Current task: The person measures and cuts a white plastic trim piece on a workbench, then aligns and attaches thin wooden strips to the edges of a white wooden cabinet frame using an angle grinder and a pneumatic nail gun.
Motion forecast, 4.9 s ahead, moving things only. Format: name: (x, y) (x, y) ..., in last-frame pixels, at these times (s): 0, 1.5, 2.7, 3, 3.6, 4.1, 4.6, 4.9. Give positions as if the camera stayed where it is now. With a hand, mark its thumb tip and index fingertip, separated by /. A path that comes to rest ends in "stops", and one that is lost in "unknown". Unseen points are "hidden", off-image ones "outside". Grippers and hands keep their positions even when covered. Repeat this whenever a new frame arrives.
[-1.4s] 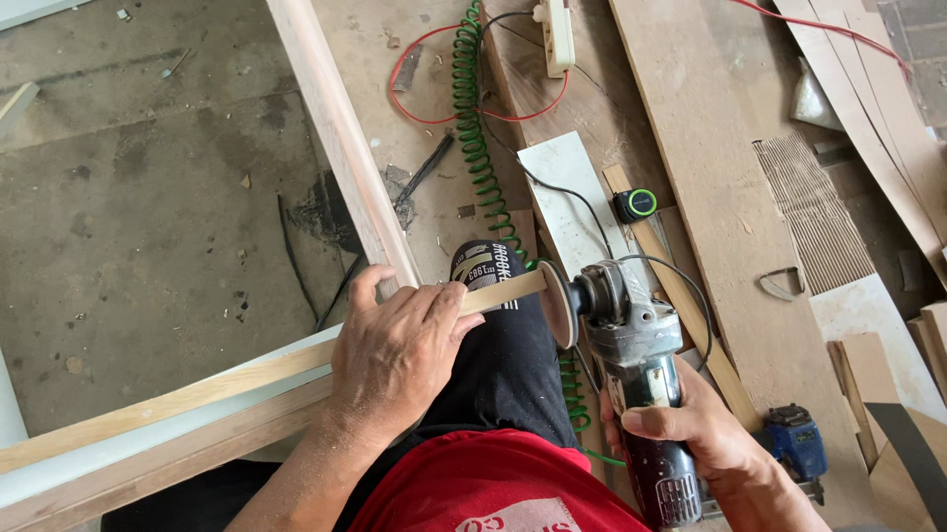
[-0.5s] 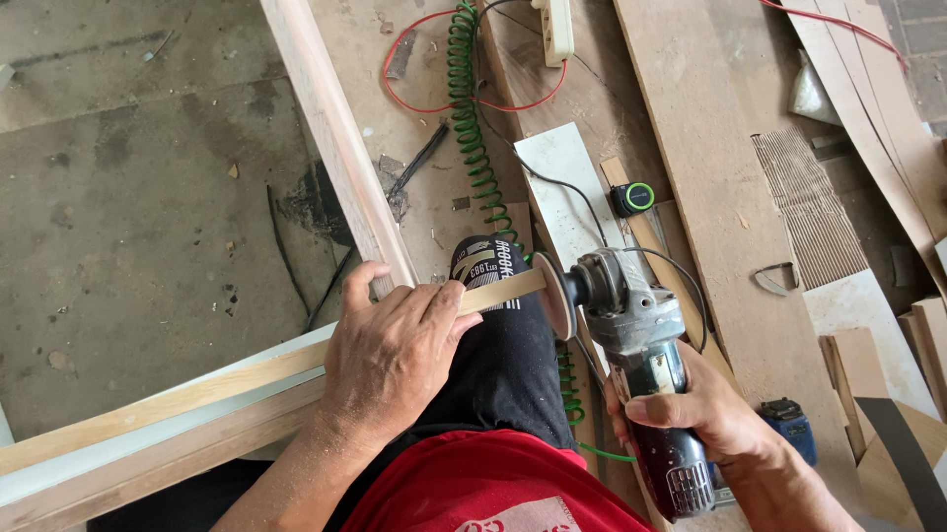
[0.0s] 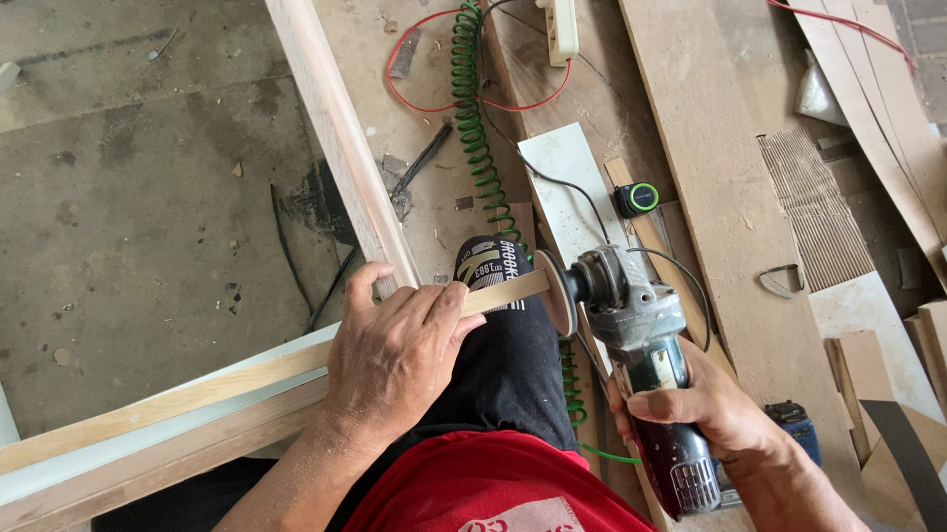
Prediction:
angle grinder with sanding disc: (647, 355) (645, 361) (642, 367) (678, 333) (765, 345) (776, 345) (735, 289) (739, 249)
thin light wooden strip: (274, 369) (276, 369) (261, 376) (210, 393) (384, 339) stops
left hand: (480, 318)/(462, 307) (479, 318)/(460, 303) (480, 320)/(459, 306) (503, 332)/(484, 289) (672, 414)/(651, 407) (663, 415)/(664, 410) (675, 380)/(650, 338) (526, 436)/(528, 406)
right hand: (635, 414)/(619, 413) (631, 418)/(614, 414) (622, 425)/(607, 417) (661, 370)/(637, 357) (747, 349)/(720, 333) (739, 345)/(713, 328) (663, 297)/(682, 307) (686, 260)/(710, 264)

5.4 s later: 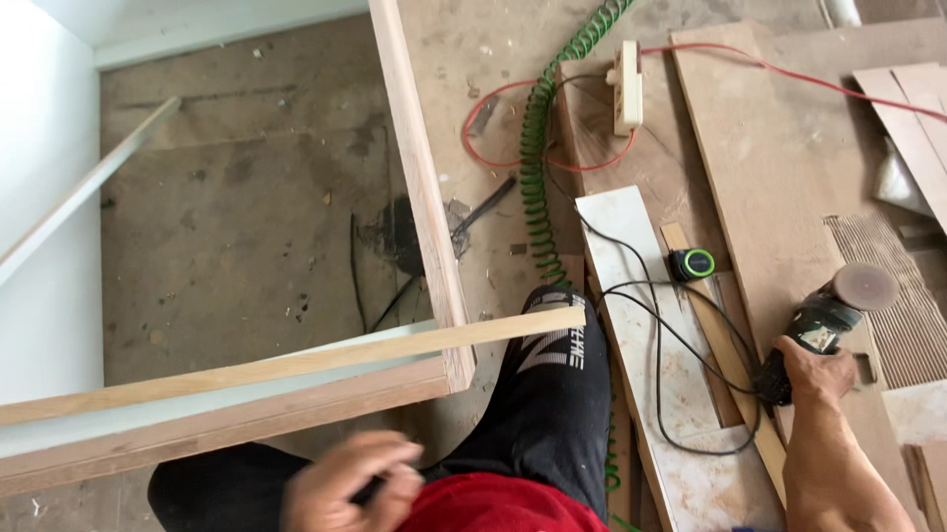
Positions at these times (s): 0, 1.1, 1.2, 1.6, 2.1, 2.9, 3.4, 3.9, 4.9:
thin light wooden strip: (289, 366) (253, 377) (237, 376) (129, 307) (355, 106) (380, 108) (376, 110) (392, 168) (425, 215)
left hand: (408, 480)/(419, 457) (266, 394)/(257, 371) (279, 388)/(270, 364) (292, 361)/(284, 327) (371, 116)/(402, 123) (400, 129)/(399, 109) (394, 126)/(408, 129) (411, 151)/(417, 175) (408, 153)/(416, 176)
right hand: (775, 344)/(825, 363) (553, 363)/(543, 314) (543, 359)/(532, 319) (541, 429)/(540, 381) (436, 339)/(446, 299) (416, 288)/(437, 262) (411, 283)/(436, 249) (405, 288)/(420, 257) (465, 380)/(483, 322)

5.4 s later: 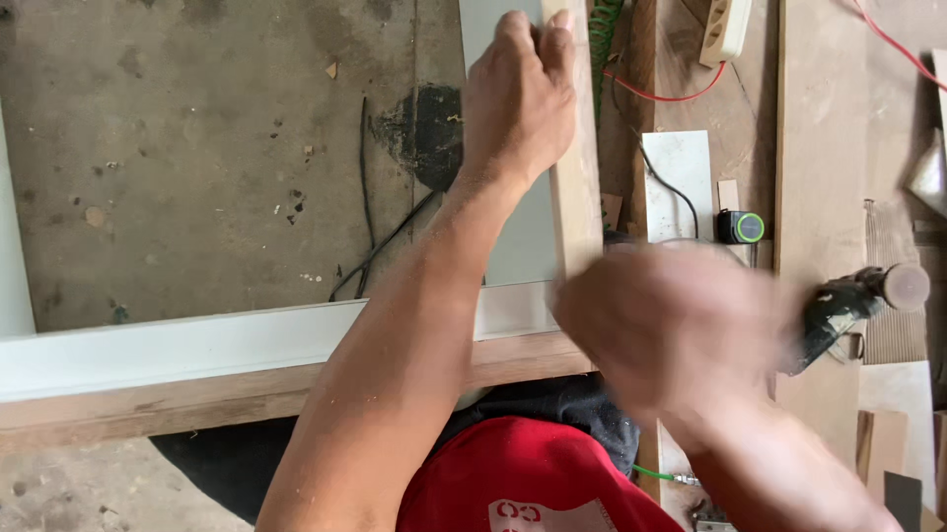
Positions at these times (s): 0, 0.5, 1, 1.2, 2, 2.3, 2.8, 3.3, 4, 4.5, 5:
angle grinder with sanding disc: (834, 313) (834, 313) (834, 313) (834, 313) (834, 313) (834, 313) (820, 330) (932, 359) outside (929, 412) (798, 418)
thin light wooden strip: (571, 133) (570, 142) (678, 104) (764, 127) outside (696, 337) (853, 361) (859, 400) (859, 400) (859, 400) (702, 409)
left hand: (563, 26)/(548, 59) (562, 27)/(545, 60) (559, 8)/(529, 54) (628, 72)/(589, 94) unknown
right hand: (691, 285)/(717, 294) (708, 267)/(679, 345) (587, 328)/(615, 327) (681, 351)/(694, 349) (734, 352)/(723, 301) (837, 290)/(865, 299) (803, 326)/(790, 331) outside/(917, 333) outside (928, 404)/(886, 393) (789, 461)/(753, 454)

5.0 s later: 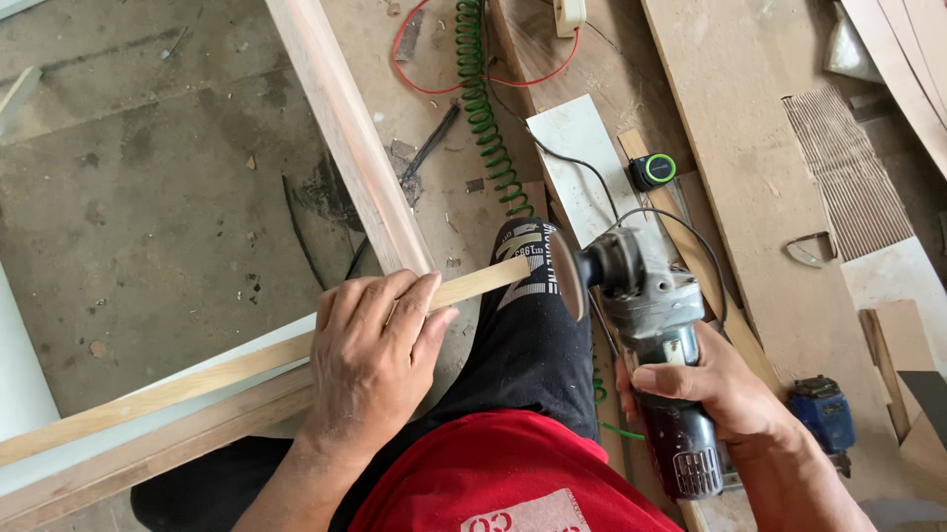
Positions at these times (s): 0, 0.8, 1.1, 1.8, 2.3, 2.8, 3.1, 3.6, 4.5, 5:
angle grinder with sanding disc: (661, 340) (647, 345) (638, 352) (639, 353) (631, 365) (633, 336) (630, 351) (627, 353) (632, 348) (624, 342)
right hand: (640, 384)/(628, 388) (621, 394)/(610, 400) (615, 399)/(605, 402) (617, 400)/(604, 402) (608, 406)/(600, 414) (610, 382)/(602, 392) (608, 395)/(599, 403) (608, 398)/(594, 405) (609, 396)/(597, 402) (604, 382)/(598, 392)

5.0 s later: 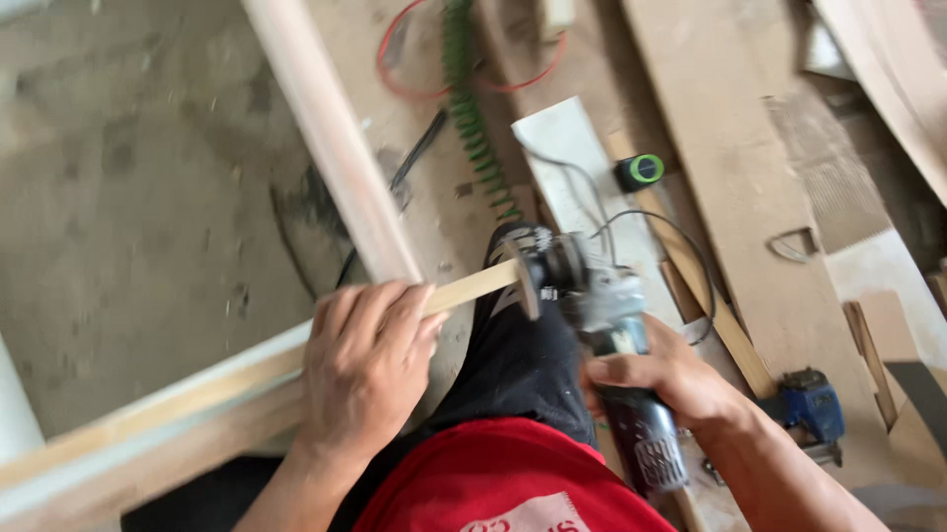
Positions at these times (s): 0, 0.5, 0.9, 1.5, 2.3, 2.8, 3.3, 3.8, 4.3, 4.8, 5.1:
angle grinder with sanding disc: (616, 340) (706, 285) (720, 294) (698, 259) (764, 234) (755, 249) stops
thin light wooden strip: (263, 372) (456, 305) (456, 305) (456, 305) (208, 386) (148, 422) (2, 236) (271, 68) (280, 85) (286, 92) (295, 105)
left hand: (441, 313)/(430, 301) (649, 412)/(626, 389) (656, 365)/(657, 359) (656, 356)/(624, 316) (239, 418)/(189, 401) (225, 418)/(218, 381) (194, 323)/(215, 298) (295, 109)/(265, 84) (279, 125)/(257, 92) (275, 133)/(258, 96) (276, 139)/(241, 88)
right hand: (597, 381)/(593, 391) (688, 280)/(658, 283) (723, 284)/(696, 280) (647, 281)/(666, 279) (725, 248)/(759, 247) (697, 201)/(713, 164) (474, 413)/(476, 384) (339, 283)/(378, 283) (320, 262)/(349, 262) (320, 265)/(348, 268) (319, 264)/(354, 270)

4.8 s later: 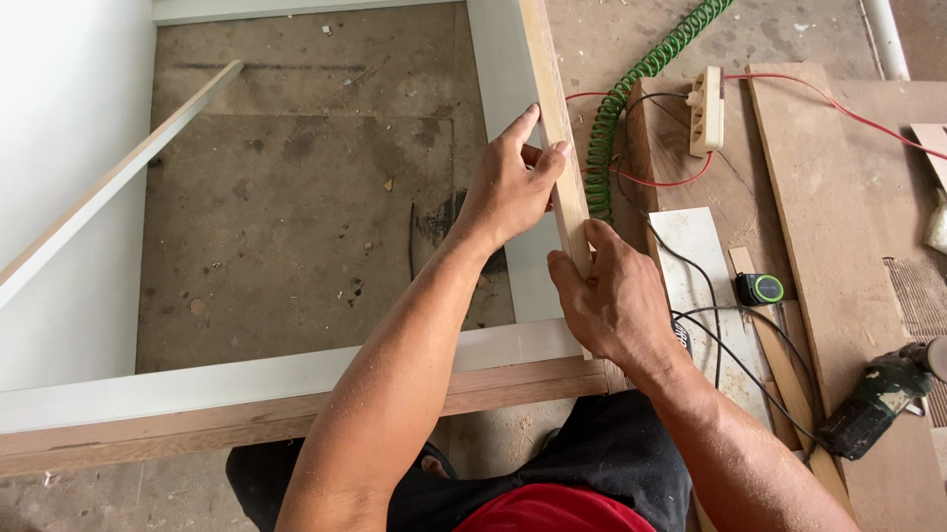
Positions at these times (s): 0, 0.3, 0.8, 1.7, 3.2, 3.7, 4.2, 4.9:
thin light wooden strip: (553, 126) (559, 137) (570, 212) (577, 222) (581, 201) (552, 188) (545, 180) (531, 274)
left hand: (558, 152)/(532, 122) (570, 157)/(534, 112) (573, 174)/(536, 125) (574, 177)/(555, 169) (577, 178)/(562, 192) (557, 200)/(554, 202) (556, 177)/(547, 196) (524, 331)/(494, 324)
right hand: (559, 265)/(577, 275) (562, 263)/(595, 277) (628, 296)/(615, 273) (592, 380)/(614, 312) (722, 294)/(744, 323) (619, 299)/(627, 320) (609, 280)/(624, 317) outside

